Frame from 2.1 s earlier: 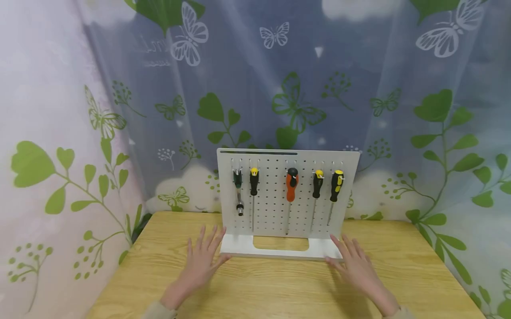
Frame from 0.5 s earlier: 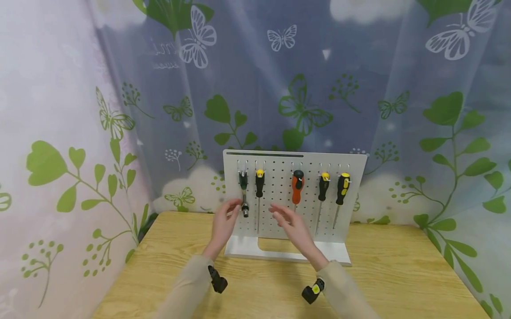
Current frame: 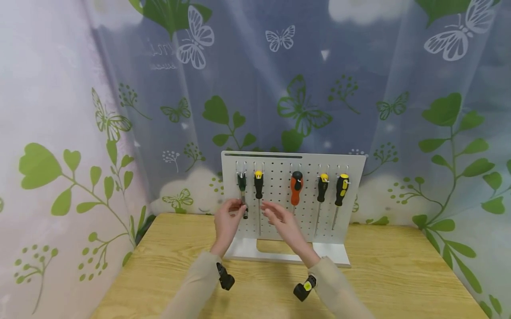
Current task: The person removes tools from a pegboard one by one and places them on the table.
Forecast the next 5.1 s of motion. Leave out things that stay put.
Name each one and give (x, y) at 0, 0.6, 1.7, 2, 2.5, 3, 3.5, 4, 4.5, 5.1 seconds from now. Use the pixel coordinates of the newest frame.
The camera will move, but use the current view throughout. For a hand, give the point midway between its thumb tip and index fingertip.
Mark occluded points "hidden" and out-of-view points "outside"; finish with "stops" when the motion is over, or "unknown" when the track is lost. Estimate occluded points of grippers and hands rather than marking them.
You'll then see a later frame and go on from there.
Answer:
green-handled ratchet wrench: (243, 195) (242, 197) (240, 202) (240, 202) (240, 204) (239, 212) (236, 232) (234, 251) (229, 269) (223, 283)
left hand: (245, 201) (243, 205) (239, 211) (239, 211) (239, 213) (238, 222) (235, 242) (232, 260) (226, 279) (221, 291)
right hand: (263, 204) (252, 200) (242, 188) (241, 187) (241, 188) (240, 192) (239, 210) (237, 228) (233, 247) (228, 259)

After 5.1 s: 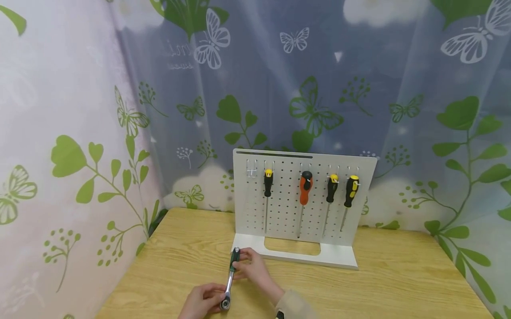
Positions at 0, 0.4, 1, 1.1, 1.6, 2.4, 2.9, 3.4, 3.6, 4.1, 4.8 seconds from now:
green-handled ratchet wrench: (231, 276) (229, 279) (229, 280) (228, 280) (227, 283) (226, 284) (227, 285) (225, 287) stops
left hand: (229, 285) (227, 288) (226, 289) (227, 289) (226, 289) (225, 290) (225, 290) (223, 288) (223, 286) (219, 276) (224, 256)
right hand: (236, 254) (234, 257) (235, 256) (235, 256) (233, 257) (233, 260) (233, 260) (236, 257) (238, 257) (250, 249) (267, 227)

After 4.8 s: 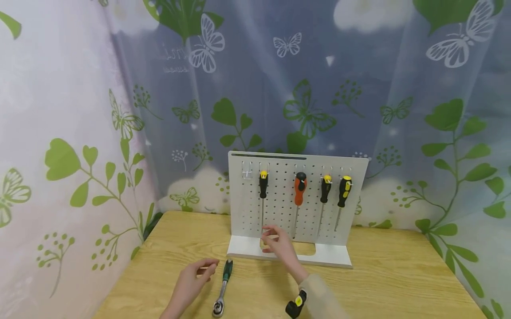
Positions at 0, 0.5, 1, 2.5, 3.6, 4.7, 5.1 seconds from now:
black and yellow screwdriver: (263, 198) (263, 198) (263, 198) (263, 199) (263, 203) (263, 211) (261, 219)
left hand: (221, 258) (232, 235) (246, 216) (263, 217) (264, 224) (264, 233) (263, 242)
right hand: (262, 228) (267, 212) (271, 194) (265, 185) (265, 188) (265, 195) (264, 203)

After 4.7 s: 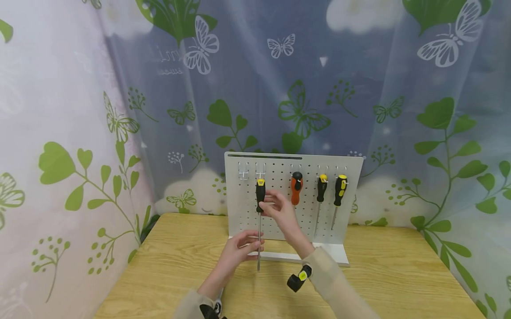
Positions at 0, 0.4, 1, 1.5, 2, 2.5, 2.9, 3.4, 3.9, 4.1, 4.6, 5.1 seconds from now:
black and yellow screwdriver: (260, 211) (259, 219) (258, 235) (258, 248) (257, 259) (255, 273) (253, 282) (252, 287) stops
left hand: (261, 233) (260, 242) (258, 257) (257, 269) (256, 282) (255, 297) (253, 306) (250, 309) unknown
right hand: (261, 195) (261, 203) (260, 216) (260, 228) (259, 238) (258, 250) (256, 259) (254, 263) stops

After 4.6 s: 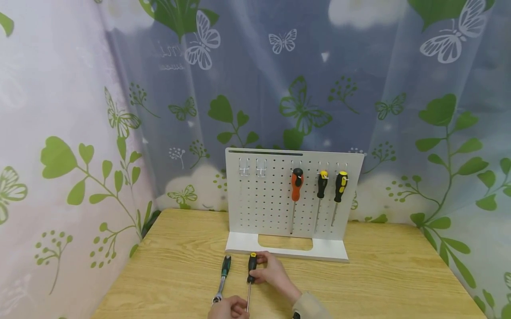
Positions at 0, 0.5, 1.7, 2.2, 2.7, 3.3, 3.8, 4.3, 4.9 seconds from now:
black and yellow screwdriver: (251, 282) (250, 282) (252, 261) stops
left hand: (249, 303) (247, 303) (251, 277) (258, 253) (267, 230) (278, 216) (288, 213) (292, 217) (294, 221)
right hand: (253, 259) (252, 259) (270, 250) (290, 234) (299, 212) (302, 190) (299, 184) stops

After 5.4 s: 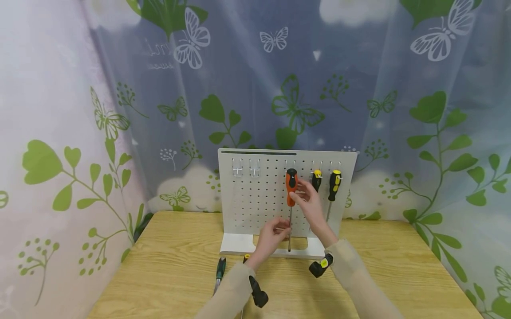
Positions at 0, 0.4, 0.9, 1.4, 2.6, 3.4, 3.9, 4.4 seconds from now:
orange-handled screwdriver: (291, 202) (292, 204) (292, 206) (294, 208) (292, 210) (284, 223) (279, 233) (277, 241)
left hand: (289, 223) (290, 226) (291, 229) (292, 232) (290, 236) (285, 249) (281, 258) (277, 268)
right hand: (291, 184) (291, 186) (292, 187) (294, 189) (292, 191) (284, 200) (279, 209) (277, 217)

